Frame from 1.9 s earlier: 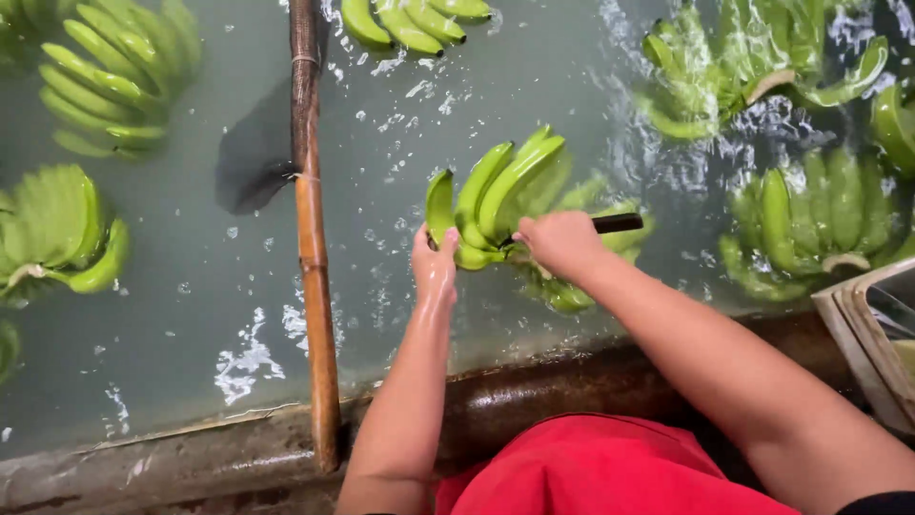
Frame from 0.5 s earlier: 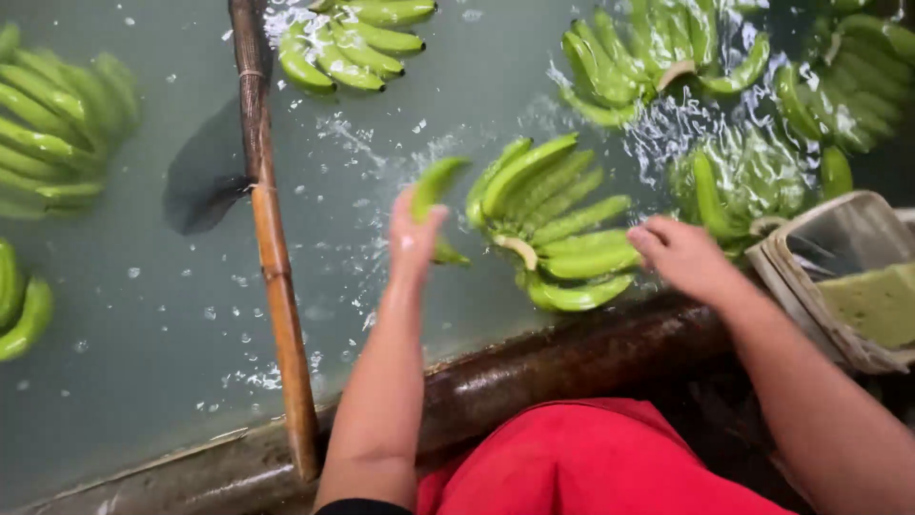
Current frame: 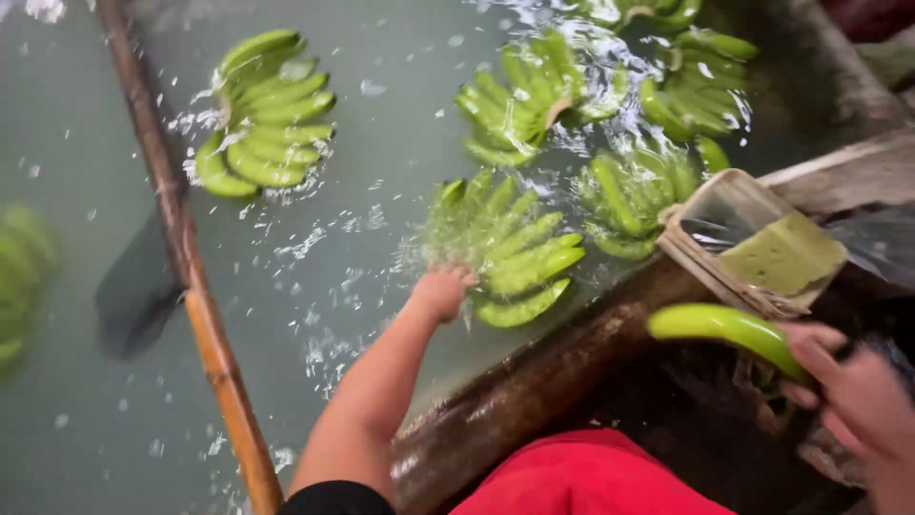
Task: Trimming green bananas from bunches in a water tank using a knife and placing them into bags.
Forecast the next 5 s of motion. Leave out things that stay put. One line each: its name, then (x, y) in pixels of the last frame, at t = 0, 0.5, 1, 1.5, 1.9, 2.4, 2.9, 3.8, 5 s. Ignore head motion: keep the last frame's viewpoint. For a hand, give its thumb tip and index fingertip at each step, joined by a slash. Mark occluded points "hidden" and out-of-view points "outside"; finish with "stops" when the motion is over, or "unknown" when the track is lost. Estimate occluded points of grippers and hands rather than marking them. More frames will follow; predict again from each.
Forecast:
black curved knife: (721, 392) (858, 492) (844, 443) hidden hidden hidden outside hidden (642, 284)
green banana bunch: (503, 250) (445, 231) hidden hidden hidden hidden hidden hidden outside
single green banana: (726, 328) (844, 411) (837, 368) hidden hidden hidden hidden hidden hidden
green banana bunch: (267, 114) (267, 114) (267, 114) hidden hidden hidden hidden hidden (337, 166)
brown woven sack: hidden (788, 331) (788, 331) (818, 375) (783, 373) (839, 378) (825, 383) (904, 349) hidden
left hand: (453, 299)/(473, 278) (412, 281)/(419, 271) (435, 291)/(440, 281) (737, 356)/(744, 347) (703, 340)/(703, 329) (795, 322)/(807, 313) (726, 370)/(710, 363) (872, 427)/(870, 424) (377, 240)/(368, 227)
right hand: (795, 335)/(773, 333) (886, 429)/(860, 430) (852, 382)/(849, 377) (820, 383)/(827, 368) (807, 385)/(813, 375) (850, 393)/(852, 385) outside outside (650, 282)/(643, 267)

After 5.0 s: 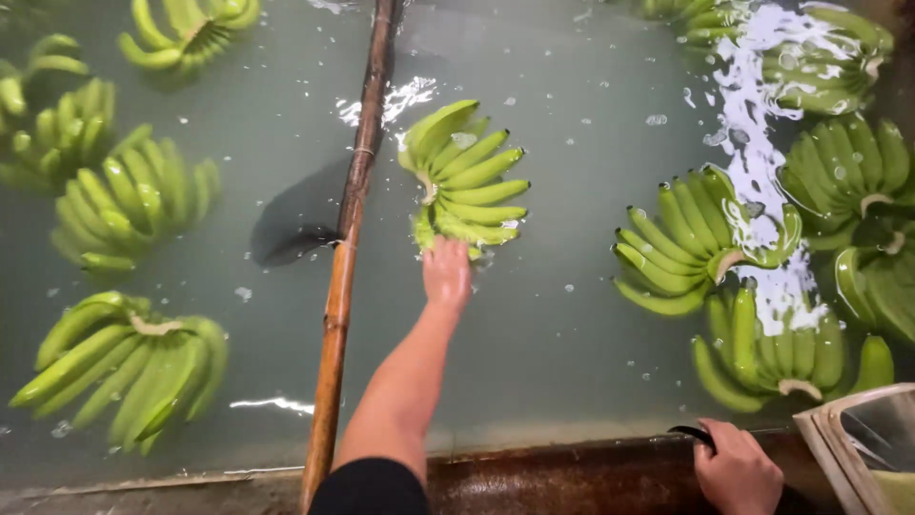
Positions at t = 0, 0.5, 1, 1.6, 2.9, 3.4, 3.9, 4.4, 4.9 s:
black curved knife: (695, 435) (685, 425) (691, 430) (698, 426) (604, 350) (605, 336) (734, 395) (734, 403) (739, 403)
green banana bunch: (460, 179) (493, 238) (498, 277) (485, 289) (472, 322) (473, 320) (424, 314) (398, 339) (398, 339)
green banana bunch: (698, 240) (698, 240) (698, 240) (698, 240) (698, 240) (698, 240) (698, 240) (686, 192) (650, 235)
left hand: (462, 260)/(461, 246) (499, 268)/(506, 250) (475, 262)/(475, 271) (441, 285)/(468, 280) (432, 311)/(466, 300) (432, 313)/(459, 308) (417, 338)/(394, 321) (701, 241)/(678, 210) (608, 237)/(606, 237)
right hand: (705, 438)/(705, 418) (691, 431)/(693, 413) (698, 436)/(700, 418) (709, 429)/(706, 420) (576, 317)/(575, 325) (581, 333)/(591, 348) (733, 406)/(753, 406) (741, 412)/(754, 411) (742, 411)/(754, 411)

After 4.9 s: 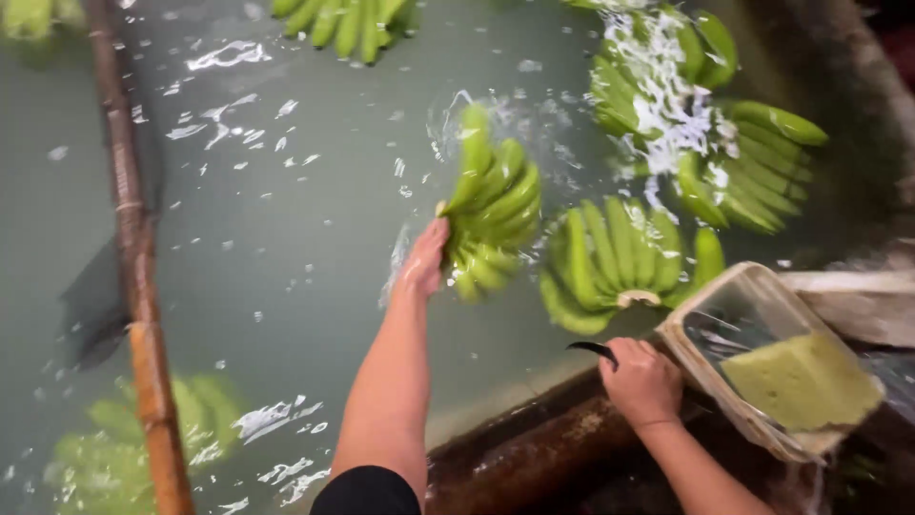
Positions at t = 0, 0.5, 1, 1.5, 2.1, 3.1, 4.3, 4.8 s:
black curved knife: (598, 351) (605, 342) (608, 336) (604, 333) (424, 373) (419, 387) (489, 344) (417, 299)
green banana bunch: (489, 203) (422, 287) (401, 299) (400, 292) (403, 291) (400, 312) (342, 301) (334, 307)
left hand: (448, 217)/(453, 214) (370, 273)/(392, 267) (365, 296)/(391, 286) (385, 281)/(387, 282) (338, 325)/(334, 338) (399, 357)/(396, 318) (365, 342)/(365, 317) (363, 350)/(357, 322)
right hand: (601, 358)/(612, 355) (609, 349)/(618, 340) (611, 344)/(622, 340) (608, 339)/(622, 340) (433, 386)/(436, 395) (402, 370)/(405, 388) (472, 363)/(466, 354) (390, 287)/(392, 289)

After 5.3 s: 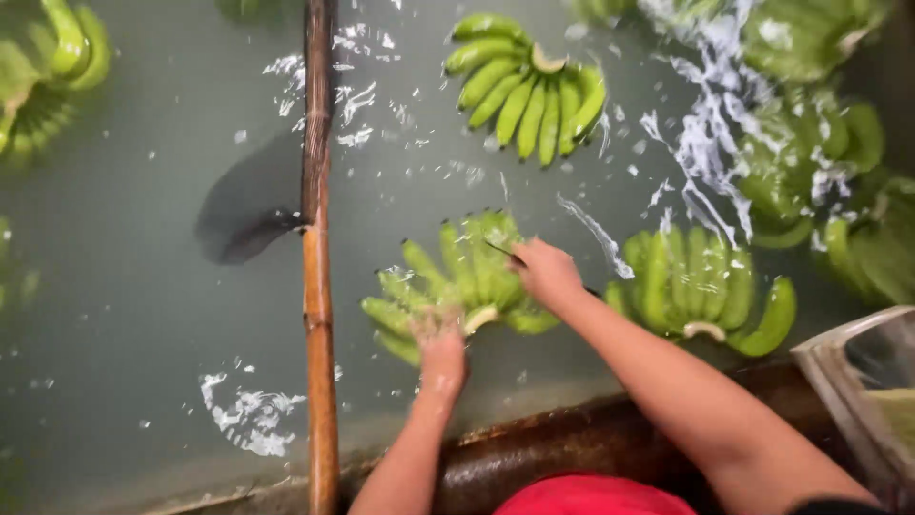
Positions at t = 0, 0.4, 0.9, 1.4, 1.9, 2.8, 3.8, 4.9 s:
black curved knife: (518, 259) (829, 390) outside (812, 383) (789, 371) (781, 350) (781, 353) (767, 346)
green banana bunch: (455, 283) (413, 282) (391, 353) stops
green banana bunch: (701, 289) (701, 289) (701, 289) (733, 301) (645, 291) (536, 288) (572, 329) (219, 419)
green banana bunch: (526, 89) (526, 89) (526, 89) (526, 89) (526, 89) (526, 89) (526, 89) (495, 142)
pale banana crown slice: (723, 343) (890, 419) outside hidden hidden hidden hidden hidden
left hand: (452, 336)/(456, 306) (402, 329)/(395, 333) (491, 309)/(473, 288) (730, 330)/(737, 313) (606, 246)/(604, 268) (467, 282)/(489, 275) (489, 276)/(457, 264) (549, 193)/(544, 175)
right hand: (509, 265)/(517, 258) (807, 405)/(830, 382) outside (813, 385)/(811, 386) (800, 384)/(799, 370) (795, 360)/(796, 353) (798, 362)/(796, 356) (775, 355)/(778, 345)

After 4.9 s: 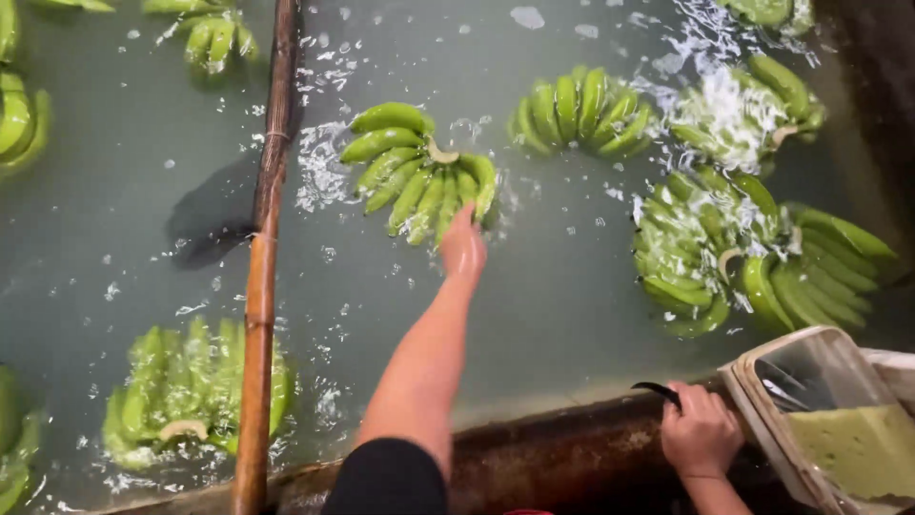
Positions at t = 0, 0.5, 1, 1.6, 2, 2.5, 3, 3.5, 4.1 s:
black curved knife: (662, 391) (664, 388) (669, 390) (664, 374) (563, 330) (608, 325) (649, 321) (678, 402) (677, 402)
green banana bunch: (420, 172) (456, 241) (463, 297) (443, 368) (499, 409) (384, 343) (10, 471) stops
green banana bunch: (701, 246) (701, 246) (701, 246) (701, 246) (701, 246) (700, 255) (691, 262) (591, 300) (535, 301)
left hand: (475, 224)/(470, 205) (486, 258)/(458, 235) (418, 271)/(452, 277) (384, 328)/(431, 299) (451, 355)/(450, 311) (368, 374)/(342, 349) (473, 340)/(471, 329) (585, 360)/(600, 324) (526, 279)/(520, 275)
right hand: (668, 399)/(671, 390) (674, 395)/(675, 384) (678, 396)/(678, 389) (646, 374)/(656, 369) (544, 333)/(549, 346) (654, 322)/(673, 293) (601, 297)/(620, 283) (679, 402)/(681, 389) (680, 410)/(685, 396)

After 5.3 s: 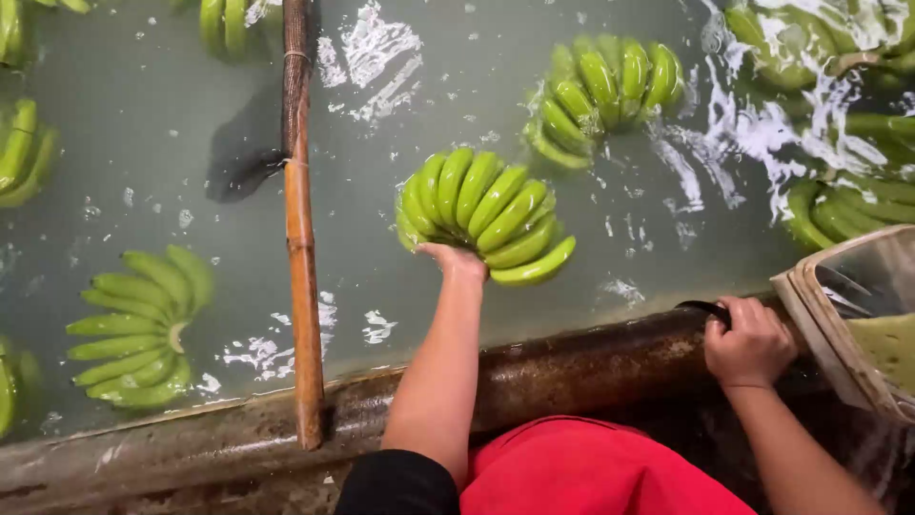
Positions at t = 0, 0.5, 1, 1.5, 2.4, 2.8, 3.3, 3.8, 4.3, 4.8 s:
black curved knife: (709, 309) (647, 244) (583, 248) (520, 252) (759, 465) outside outside (754, 406) (573, 275) hidden
green banana bunch: (483, 215) (482, 213) (480, 213) (487, 213) (460, 205) (455, 204) (474, 213) (487, 223) stops
single green banana: hidden hidden hidden hidden (562, 283) (874, 465) outside hidden hidden hidden
left hand: (414, 243)/(457, 216) (481, 220)/(487, 228) (501, 226)/(487, 233) (503, 243)/(487, 230) (467, 208)/(463, 236) (435, 228)/(455, 221) (443, 222)/(466, 201) (468, 237)/(498, 221) (480, 241)/(506, 227) (488, 242)/(512, 227)
right hand: (720, 315)/(720, 306) (655, 257)/(646, 254) (556, 283)/(528, 240) (550, 266)/(528, 245) (563, 315)/(592, 293) (872, 500)/(864, 504) outside (535, 308)/(513, 270) (564, 234)/(574, 203) (549, 263)/(566, 249)

